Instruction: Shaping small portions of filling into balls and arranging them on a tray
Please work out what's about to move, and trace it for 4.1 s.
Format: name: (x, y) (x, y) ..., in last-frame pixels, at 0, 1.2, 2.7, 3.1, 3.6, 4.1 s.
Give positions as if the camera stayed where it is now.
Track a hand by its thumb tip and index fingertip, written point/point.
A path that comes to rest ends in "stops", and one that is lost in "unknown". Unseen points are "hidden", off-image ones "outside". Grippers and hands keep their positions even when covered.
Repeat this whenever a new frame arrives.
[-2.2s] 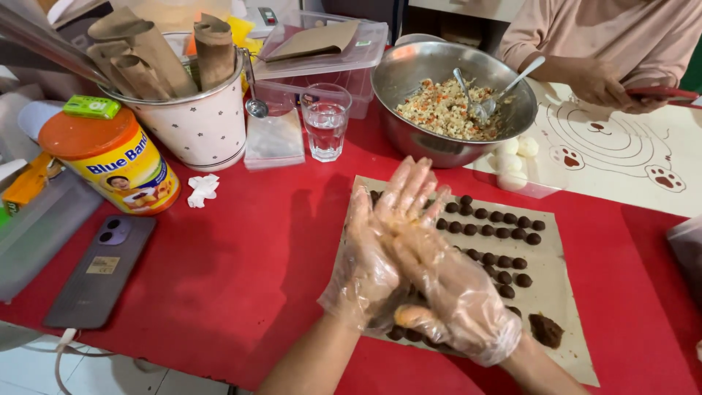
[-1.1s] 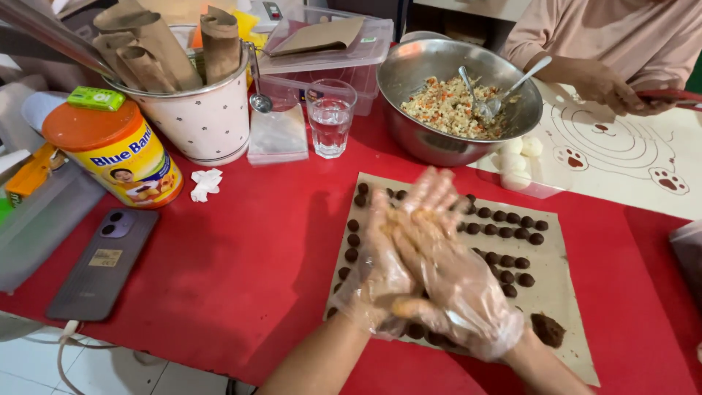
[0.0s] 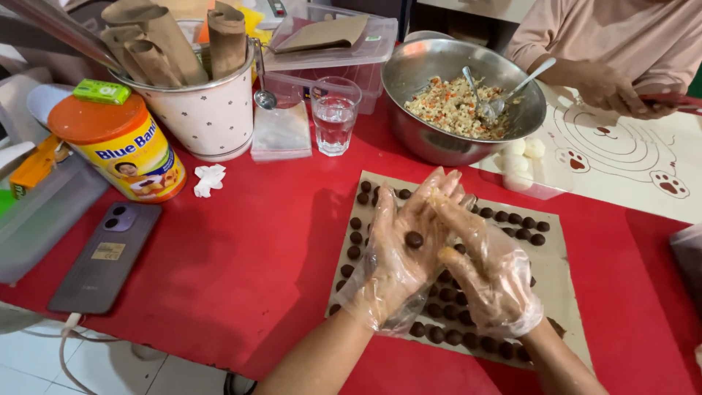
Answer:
left hand: (379, 191)/(439, 173) (376, 180)/(432, 164) (371, 183)/(428, 161) (373, 182)/(435, 164) (381, 185)/(442, 170) (384, 183)/(444, 166)
right hand: (435, 259)/(434, 203) (445, 253)/(439, 206) (405, 302)/(395, 241) (404, 294)/(402, 235) (403, 280)/(405, 221) (417, 268)/(422, 231)

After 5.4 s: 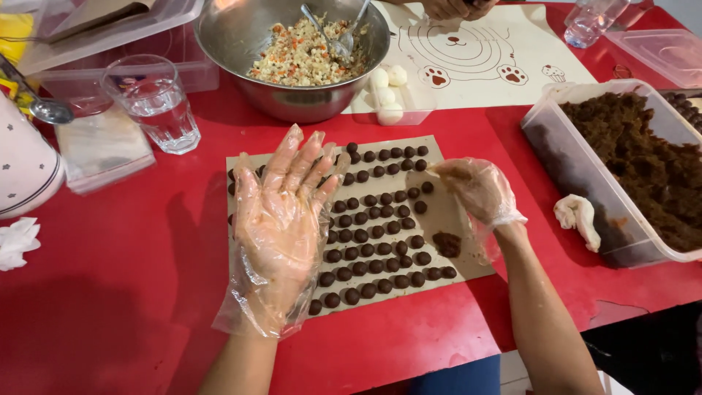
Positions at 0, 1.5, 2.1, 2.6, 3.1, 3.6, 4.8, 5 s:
small portion of brown filling: hidden hidden hidden hidden hidden (482, 227) (331, 234) (331, 234)
left hand: (244, 169)/(297, 135) (252, 168)/(304, 139) (254, 169)/(305, 144) (266, 155)/(304, 152) (297, 139)/(339, 138) (254, 164)/(305, 141) (303, 178)/(345, 161) (307, 179)/(344, 162)
right hand: (439, 176)/(433, 170) (460, 247)/(454, 232) (458, 250)/(452, 234) unknown

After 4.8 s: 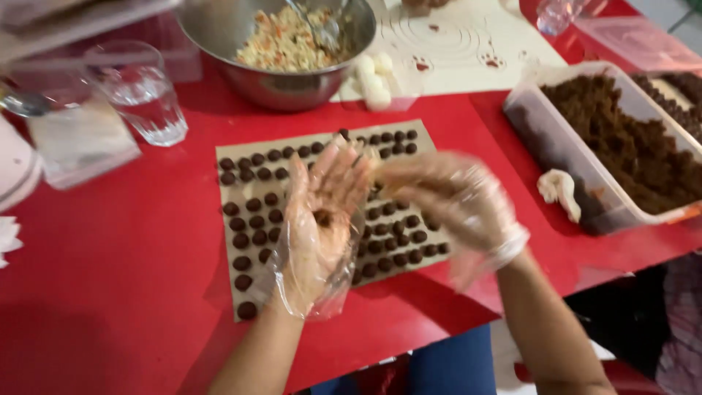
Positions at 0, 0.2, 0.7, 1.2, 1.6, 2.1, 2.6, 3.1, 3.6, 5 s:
small portion of brown filling: (322, 217) (323, 217) (319, 217) (319, 215) (321, 217) (340, 204) (331, 205) hidden hidden hidden
left hand: (292, 162)/(332, 145) (296, 163)/(332, 146) (289, 161)/(329, 145) (273, 162)/(332, 136) (276, 164)/(333, 138) (305, 144)/(363, 126) (294, 153)/(345, 128) (288, 163)/(336, 138) (285, 151)/(341, 120) (307, 92)/(359, 71)
right hand: (386, 195)/(373, 173) (447, 197)/(441, 178) (453, 238)/(450, 229) (436, 226)/(437, 210) (451, 224)/(444, 215) (380, 211)/(369, 188) (336, 197)/(320, 183) (334, 207)/(326, 208) (328, 224)/(302, 205) (362, 204)/(343, 148)

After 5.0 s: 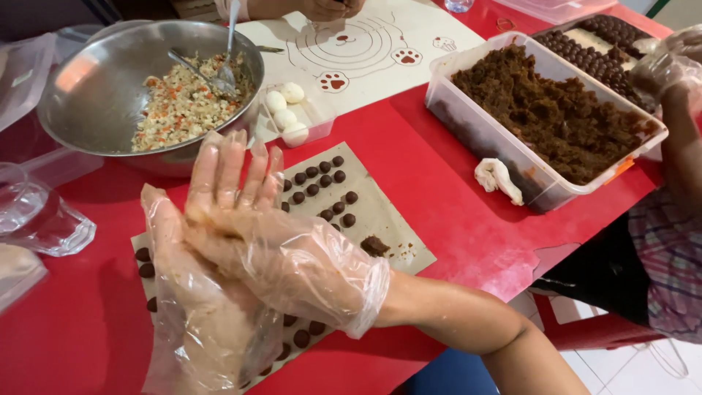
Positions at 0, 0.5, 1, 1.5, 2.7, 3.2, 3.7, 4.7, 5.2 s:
small portion of brown filling: hidden hidden (215, 258) hidden hidden hidden (241, 235) hidden hidden
left hand: (150, 192)/(218, 143) (139, 191)/(213, 139) (156, 187)/(230, 139) (103, 197)/(179, 138) (171, 189)/(220, 148) (197, 177)/(231, 147) (211, 182)/(230, 160) outside outside
right hand: (247, 291)/(205, 241) (228, 267)/(189, 230) (246, 237)/(242, 201) (177, 260)/(164, 214) (251, 280)/(208, 253) (247, 254)/(224, 240) (314, 157)/(309, 165) (356, 193)/(350, 193) unknown

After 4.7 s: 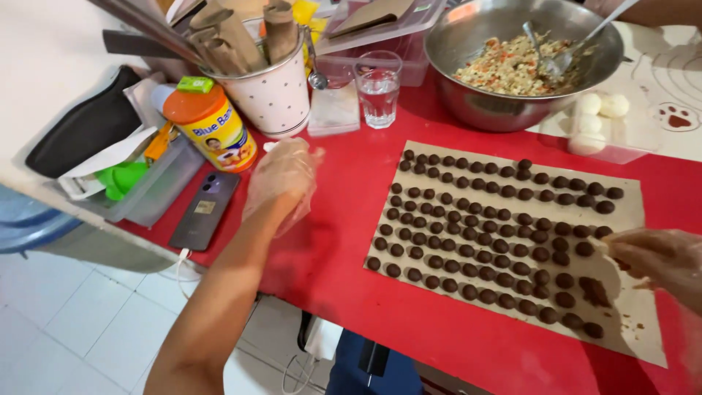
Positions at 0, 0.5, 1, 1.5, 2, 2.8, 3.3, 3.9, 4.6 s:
small portion of brown filling: hidden hidden hidden (476, 169) (551, 179) (533, 171) (522, 165) hidden hidden
left hand: (304, 154)/(295, 172) (230, 183)/(206, 185) (271, 141)/(276, 154) (466, 98)/(537, 99) (534, 103)/(628, 105) (518, 94)/(602, 97) (513, 89)/(597, 84) (514, 89)/(596, 87) (501, 94)/(572, 86)

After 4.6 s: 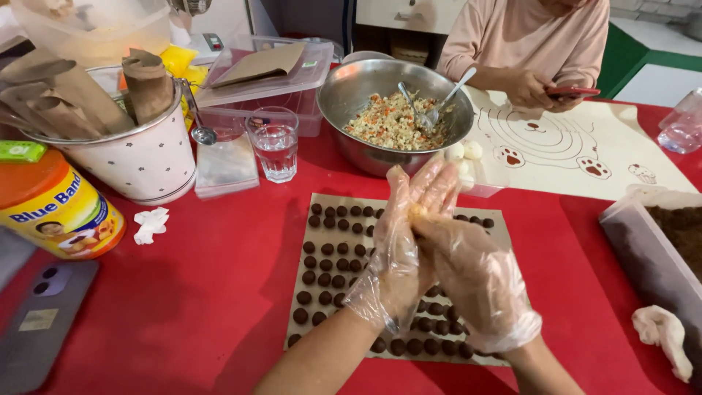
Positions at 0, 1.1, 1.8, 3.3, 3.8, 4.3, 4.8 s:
left hand: (390, 172)/(443, 159) (397, 169)/(454, 161) (394, 168)/(455, 157) (396, 175)/(453, 162) (397, 174)/(449, 163) (418, 181)/(453, 173) (427, 182)/(460, 179)
right hand: (430, 247)/(419, 222) (433, 245)/(417, 228) (434, 250)/(426, 209) (454, 251)/(434, 224) (427, 243)/(427, 223) (436, 237)/(430, 228) (504, 229)/(509, 222)

